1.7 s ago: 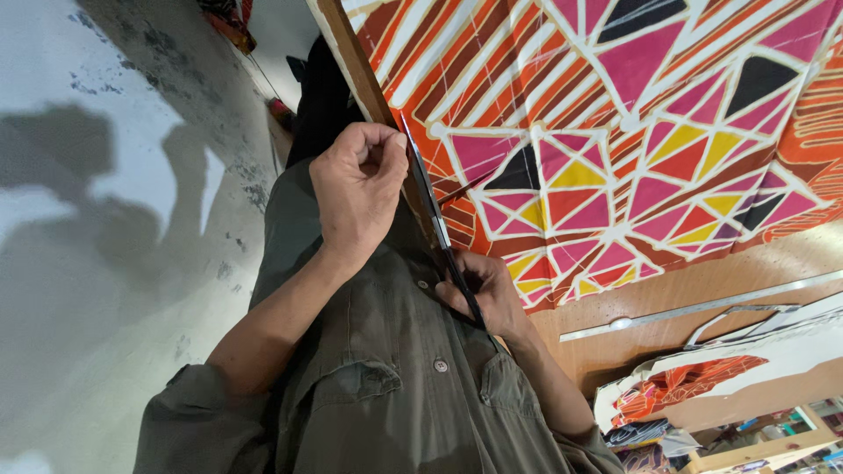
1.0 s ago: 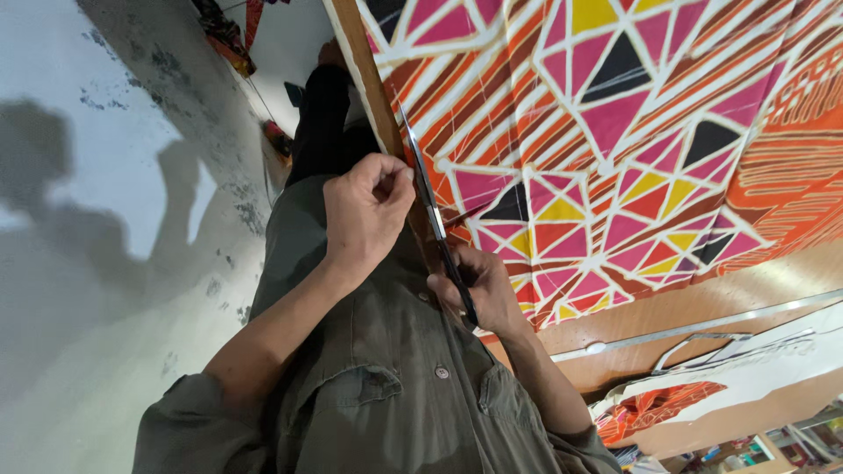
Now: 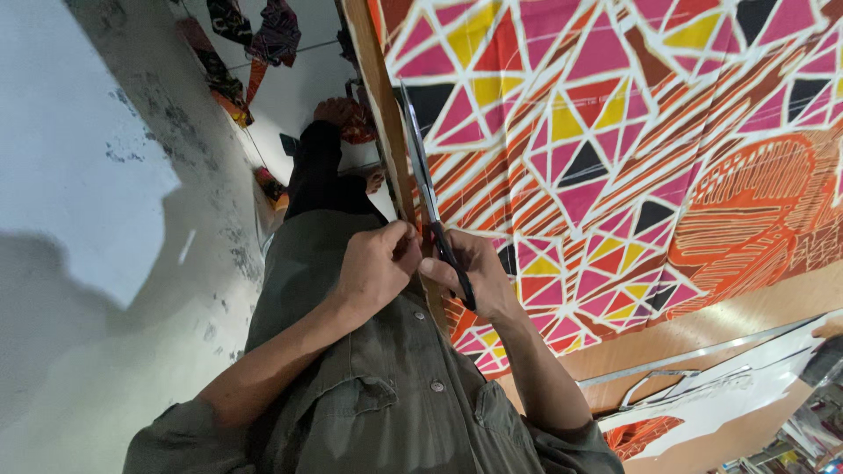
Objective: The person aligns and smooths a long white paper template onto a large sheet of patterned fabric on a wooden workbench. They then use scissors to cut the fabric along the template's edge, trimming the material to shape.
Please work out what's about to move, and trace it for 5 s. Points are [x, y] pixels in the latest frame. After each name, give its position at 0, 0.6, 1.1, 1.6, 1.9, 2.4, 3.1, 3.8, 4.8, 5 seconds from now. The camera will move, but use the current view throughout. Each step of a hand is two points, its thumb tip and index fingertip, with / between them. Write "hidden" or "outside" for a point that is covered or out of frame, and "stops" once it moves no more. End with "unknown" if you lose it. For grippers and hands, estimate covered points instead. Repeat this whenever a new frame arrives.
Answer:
black-handled tailor's scissors: [429, 204] [417, 133] [397, 36] outside outside [523, 274] [474, 311] [484, 293] [477, 239] [476, 225]
large patterned fabric sheet: [606, 171] [632, 120] [664, 66] [668, 45] [671, 101] [671, 101] [574, 283] [585, 253] [587, 217] [587, 210]
thin orange fabric strip: [416, 217] [410, 173] [408, 167] [396, 123] [395, 154] hidden hidden hidden hidden hidden
left hand: [420, 244]/[414, 241] [416, 248]/[412, 244] [419, 247]/[412, 246] [418, 248]/[411, 248] [406, 242]/[401, 239] [423, 268]/[425, 257] [422, 262]/[414, 224] [425, 261]/[417, 214] [435, 263]/[430, 215] [434, 262]/[428, 216]
right hand: [424, 262]/[432, 265] [408, 190]/[423, 204] [388, 105]/[411, 130] [371, 16]/[397, 45] outside/[375, 8] [493, 327]/[501, 326] [471, 361]/[481, 363] [482, 343]/[495, 345] [470, 290]/[481, 298] [466, 278]/[477, 285]

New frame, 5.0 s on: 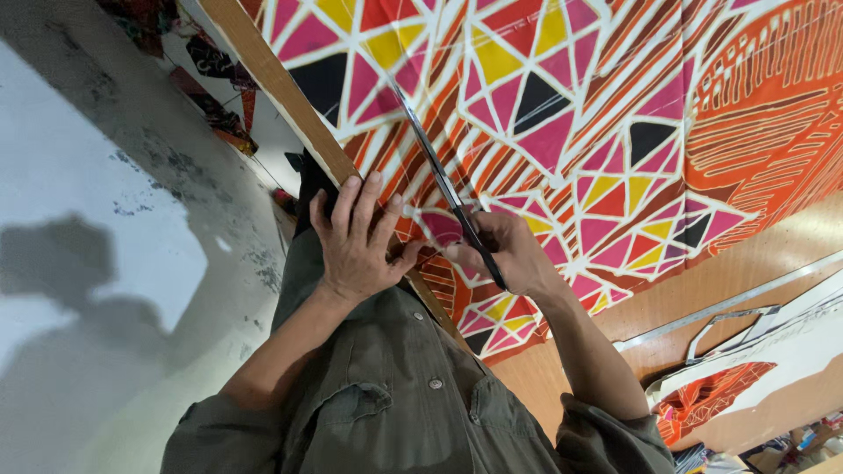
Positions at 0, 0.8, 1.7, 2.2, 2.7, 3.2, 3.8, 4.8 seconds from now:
black-handled tailor's scissors: [449, 192] [424, 142] [381, 92] [360, 60] [347, 28] outside [202, 165] outside
large patterned fabric sheet: [560, 145] [558, 74] [534, 7] outside outside outside outside outside
left hand: [420, 240]/[397, 195] [383, 139]/[314, 48] [305, 34]/outside [294, 12]/outside [300, 25]/outside [296, 29]/outside outside outside
right hand: [449, 249]/[466, 254] [426, 208]/[450, 219] [377, 154]/[395, 169] [354, 130]/[380, 149] [337, 99]/[365, 120] [309, 51]/[332, 76] [143, 199]/[192, 228] outside

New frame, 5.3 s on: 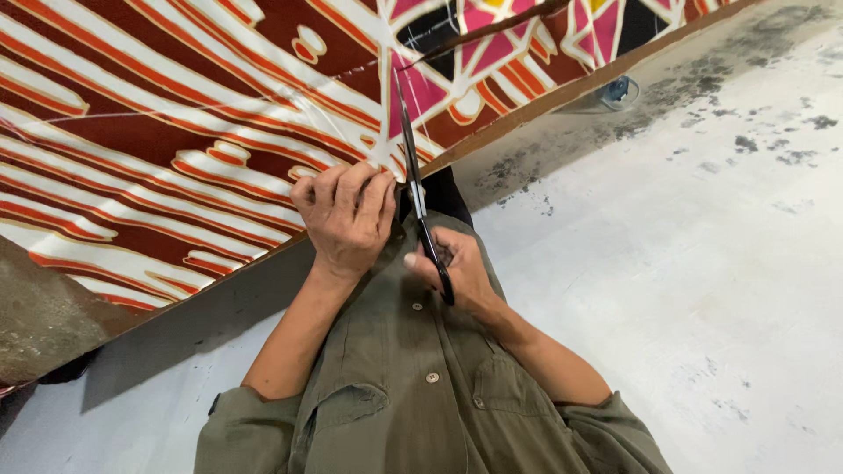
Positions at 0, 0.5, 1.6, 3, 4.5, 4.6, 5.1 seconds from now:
black-handled tailor's scissors: [419, 201] [417, 183] outside [529, 122] [559, 160] [552, 150] [525, 118]
large patterned fabric sheet: [237, 125] [241, 117] [255, 4] [255, 4] [255, 4] [255, 4] outside
wide patterned fabric offcut: [514, 72] [514, 72] outside outside hidden hidden outside
left hand: [393, 178]/[385, 173] [384, 176]/[375, 171] [610, 42]/[596, 30] outside [351, 120]/[327, 87] [433, 77]/[425, 34] [424, 23]/[421, 0]
right hand: [407, 262]/[423, 266] [408, 243]/[418, 247] [711, 69]/[712, 64] [514, 181]/[520, 164] [560, 229]/[559, 221] [555, 220]/[554, 213] [533, 187]/[531, 185]

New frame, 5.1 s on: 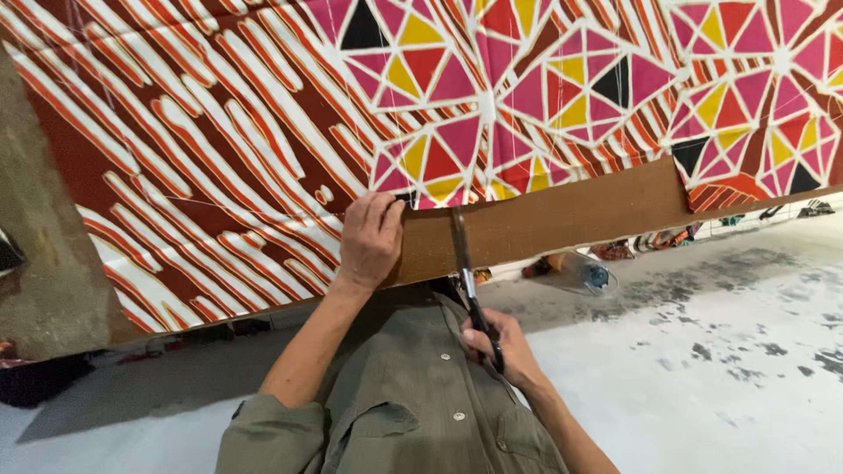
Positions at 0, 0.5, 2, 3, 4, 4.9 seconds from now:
black-handled tailor's scissors: [469, 283] [438, 290] [622, 168] [541, 245] [452, 304] [439, 263]
large patterned fabric sheet: [382, 132] [380, 191] [412, 60] [409, 58] [375, 184] [379, 173]
left hand: [401, 212]/[399, 201] [407, 231]/[404, 223] [357, 228]/[353, 225] [389, 216]/[386, 207] [411, 228]/[408, 218] [410, 233]/[412, 222]
right hand: [464, 335]/[468, 334] [430, 342]/[438, 342] [589, 209]/[593, 207] [523, 278]/[531, 267] [442, 355]/[452, 349] [427, 308]/[443, 316]

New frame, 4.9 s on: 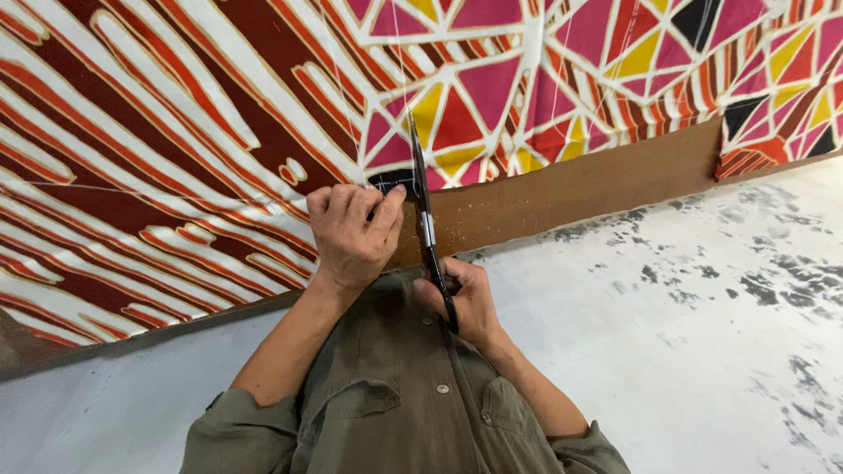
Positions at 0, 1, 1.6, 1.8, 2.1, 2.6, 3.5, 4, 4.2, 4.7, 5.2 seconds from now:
black-handled tailor's scissors: [428, 229] [421, 130] outside outside outside outside hidden hidden hidden outside [490, 151]
large patterned fabric sheet: [356, 125] [338, 60] [332, 16] outside outside outside outside outside outside outside [249, 92]
left hand: [396, 201]/[400, 190] [424, 226]/[416, 182] [445, 242]/[429, 179] [444, 241]/[433, 176] [439, 185]/[435, 126] [437, 153]/[431, 93] [442, 160]/[434, 102] [443, 166]/[434, 117] [445, 153]/[435, 109] [137, 126]/[1, 102] [348, 192]/[314, 196]
right hand: [416, 284]/[433, 290] [413, 200]/[410, 209] [386, 78]/[401, 110] outside/[390, 38] outside outside unknown

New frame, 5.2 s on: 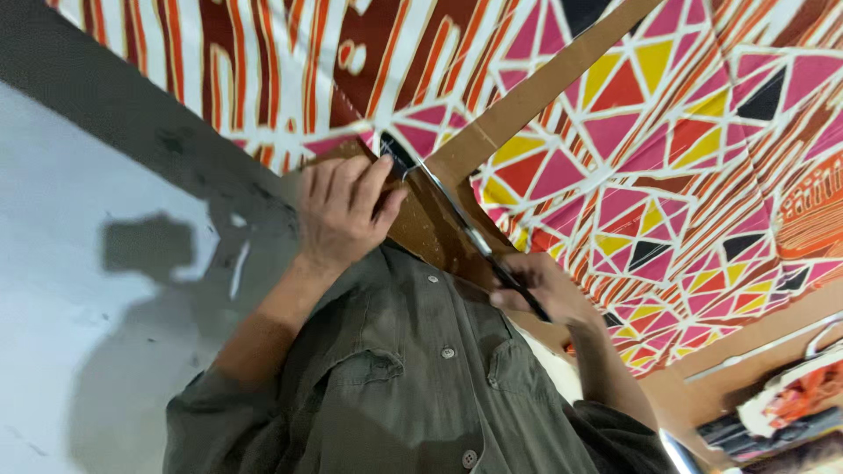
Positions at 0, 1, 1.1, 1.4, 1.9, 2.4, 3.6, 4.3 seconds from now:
black-handled tailor's scissors: [477, 241] [448, 212] [443, 202] [436, 191] [409, 166] [379, 129] [318, 32] outside
large patterned fabric sheet: [461, 86] [440, 74] [436, 73] [437, 51] [439, 16] outside outside outside
left hand: [398, 179]/[382, 159] [397, 171]/[396, 171] [398, 172]/[396, 171] [324, 118]/[271, 48] [332, 122]/[264, 42] [339, 129]/[277, 54] [285, 55]/outside [281, 50]/outside
right hand: [496, 300]/[504, 293] [454, 267]/[476, 271] [452, 263]/[475, 267] [440, 253]/[464, 257] [410, 229]/[431, 239] [375, 202]/[391, 213] [302, 113]/[318, 135] outside/[309, 37]

